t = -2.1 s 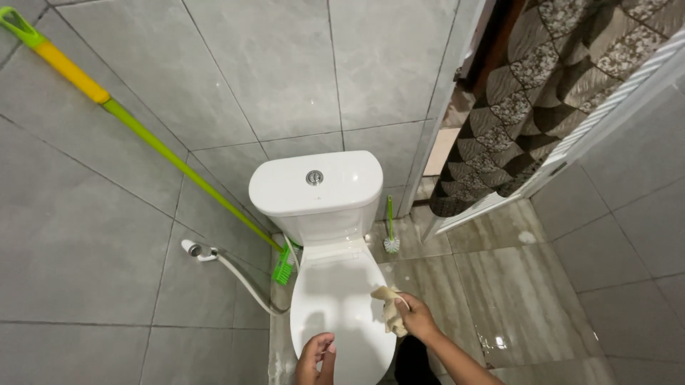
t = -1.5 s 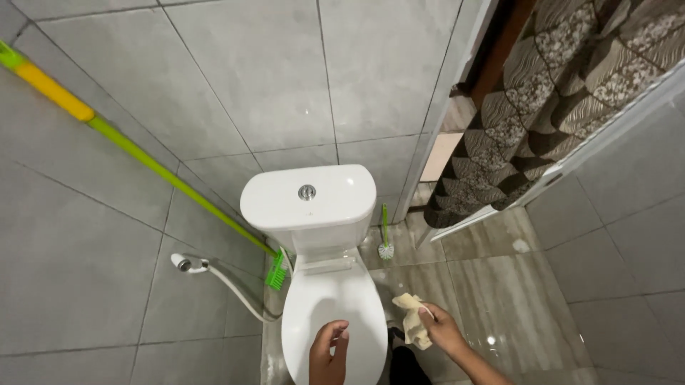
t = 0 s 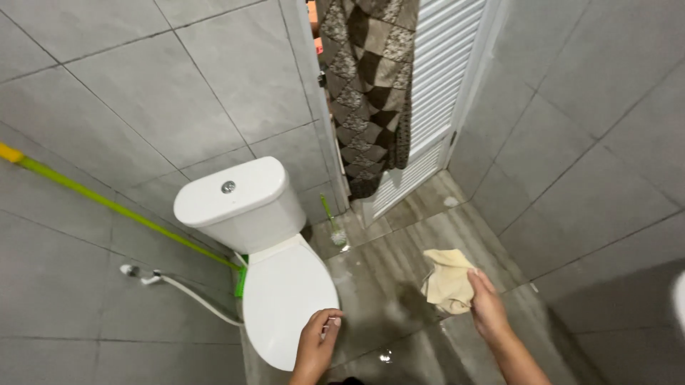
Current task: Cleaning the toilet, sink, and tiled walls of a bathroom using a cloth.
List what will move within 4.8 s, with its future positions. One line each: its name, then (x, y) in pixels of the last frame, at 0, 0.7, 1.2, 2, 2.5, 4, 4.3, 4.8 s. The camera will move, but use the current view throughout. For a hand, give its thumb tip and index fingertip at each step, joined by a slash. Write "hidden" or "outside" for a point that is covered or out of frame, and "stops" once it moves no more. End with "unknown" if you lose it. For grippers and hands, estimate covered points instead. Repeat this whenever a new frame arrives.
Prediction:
beige cleaning cloth: (448, 281) (567, 299) (654, 312) (565, 331) (417, 337) (559, 341) (679, 381) outside
left hand: (338, 318)/(341, 314) (462, 317)/(460, 311) (464, 323)/(464, 316) (320, 321)/(325, 314) (320, 322)/(326, 318) (525, 312)/(521, 298) (659, 343)/(661, 334) outside

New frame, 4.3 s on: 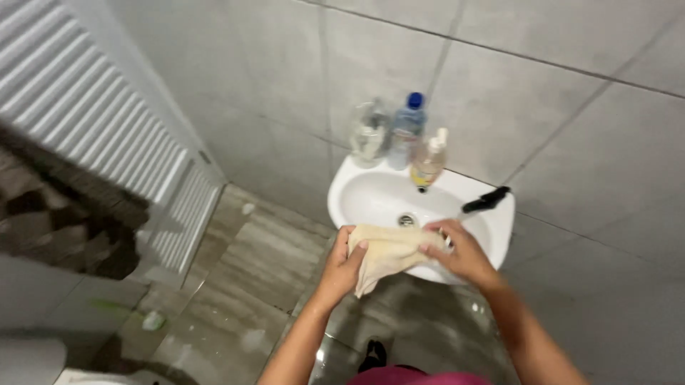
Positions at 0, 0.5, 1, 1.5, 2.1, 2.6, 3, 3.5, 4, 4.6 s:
beige cleaning cloth: (390, 252) (435, 234) (447, 221) (451, 219) (367, 218) (226, 371) outside outside outside outside
left hand: (365, 240)/(366, 232) (452, 225)/(448, 212) (448, 205)/(448, 198) (451, 205)/(450, 196) (368, 220)/(371, 210) outside outside outside outside outside
right hand: (426, 244)/(430, 228) (485, 220)/(491, 211) (468, 226)/(466, 223) (514, 190)/(503, 203) (369, 264)/(360, 215) (249, 361)/(237, 355) outside outside outside outside

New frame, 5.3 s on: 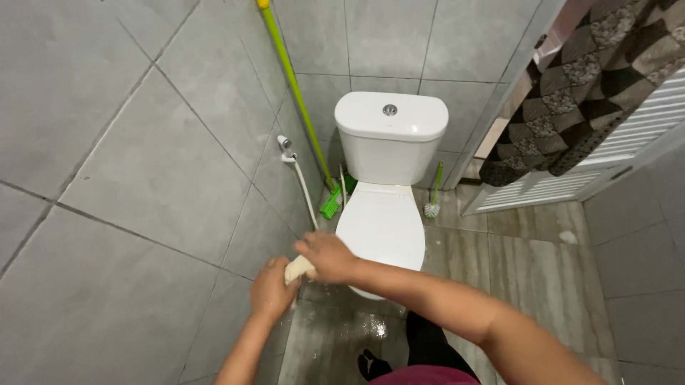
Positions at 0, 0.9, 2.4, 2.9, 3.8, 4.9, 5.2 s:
beige cleaning cloth: (298, 268) (344, 237) (396, 280) (386, 276) hidden (422, 249) (427, 250)
left hand: (298, 277)/(288, 263) (342, 249)/(339, 211) (392, 295)/(403, 292) (403, 282)/(397, 287) (385, 306)/(380, 312) (406, 261)/(406, 258) (412, 257)/(413, 259)
right hand: (306, 274)/(295, 249) (355, 239)/(347, 221) (395, 266)/(380, 253) (373, 223)/(380, 249) (375, 259)/(373, 278) (437, 235)/(422, 231) (445, 232)/(426, 229)

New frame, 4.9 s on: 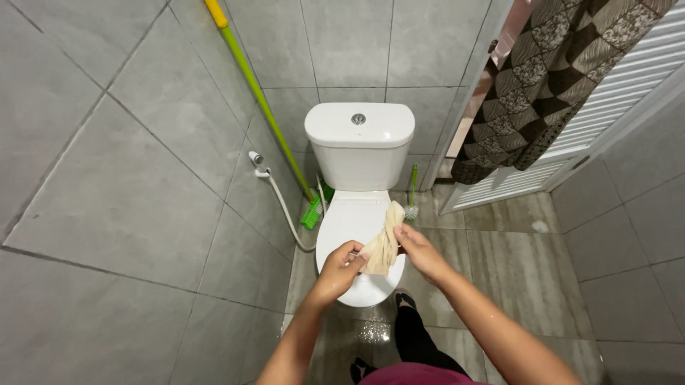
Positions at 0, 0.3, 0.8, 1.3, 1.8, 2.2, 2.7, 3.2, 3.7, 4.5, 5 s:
beige cleaning cloth: (383, 245) (389, 246) (381, 254) (370, 239) (368, 240) (384, 189) (373, 144) (344, 150) (395, 135) (425, 151) hidden
left hand: (368, 258)/(369, 255) (374, 253)/(376, 256) (385, 266)/(377, 260) (339, 260)/(336, 260) (328, 243)/(321, 230) (335, 188)/(323, 175) (352, 164)/(339, 146) (339, 242)/(331, 237) (359, 189)/(354, 182) (370, 219)/(369, 216) (370, 238)/(369, 235)
right hand: (396, 230)/(383, 228) (403, 226)/(387, 225) (386, 246)/(383, 226) (408, 237)/(403, 235) (415, 229)/(408, 223) (420, 173)/(421, 176) (397, 146)/(409, 126) (328, 158)/(339, 132) (389, 144)/(389, 127) (416, 155)/(405, 161) (406, 167)/(397, 168)

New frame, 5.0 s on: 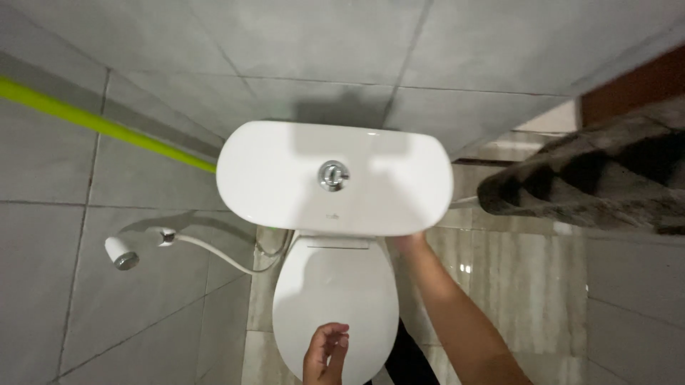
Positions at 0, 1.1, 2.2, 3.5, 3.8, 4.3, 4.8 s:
beige cleaning cloth: hidden (429, 185) (432, 185) (393, 143) (345, 149) (417, 156) (391, 195)
left hand: (343, 336)/(343, 327) (326, 374)/(327, 365) (410, 320)/(407, 308) (380, 357)/(375, 350) (422, 326)/(414, 321) (407, 308)/(401, 303) (399, 312)/(392, 302)
right hand: (409, 199)/(393, 190) (414, 197)/(440, 162) (406, 226)/(395, 183) (375, 197)/(348, 166) (330, 190)/(300, 161) (388, 196)/(373, 151) (388, 208)/(365, 186)

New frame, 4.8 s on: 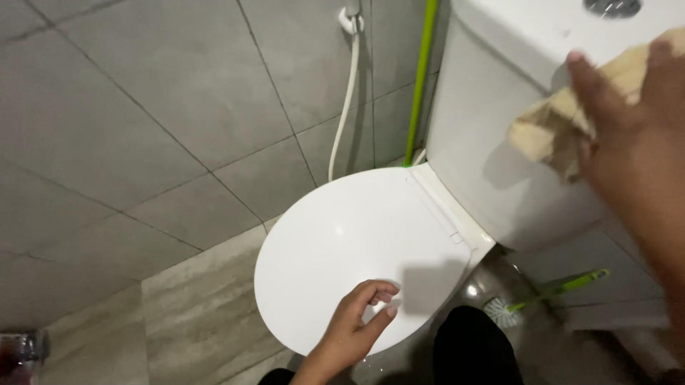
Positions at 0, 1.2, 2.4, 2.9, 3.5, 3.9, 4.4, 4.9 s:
beige cleaning cloth: (589, 107) (355, 202) (360, 312) (466, 262) (298, 291) (288, 299) (385, 262) (306, 222)
left hand: (395, 310)/(396, 294) (372, 324)/(368, 308) (353, 364)/(348, 346) (369, 375)/(363, 354) outside outside outside/(350, 374) (370, 320)/(368, 313)
right hand: (556, 132)/(572, 57) (328, 230)/(324, 207) (370, 358)/(346, 348) (461, 310)/(432, 279) (294, 340)/(275, 313) (293, 343)/(281, 322) (378, 306)/(361, 267) (292, 262)/(284, 227)

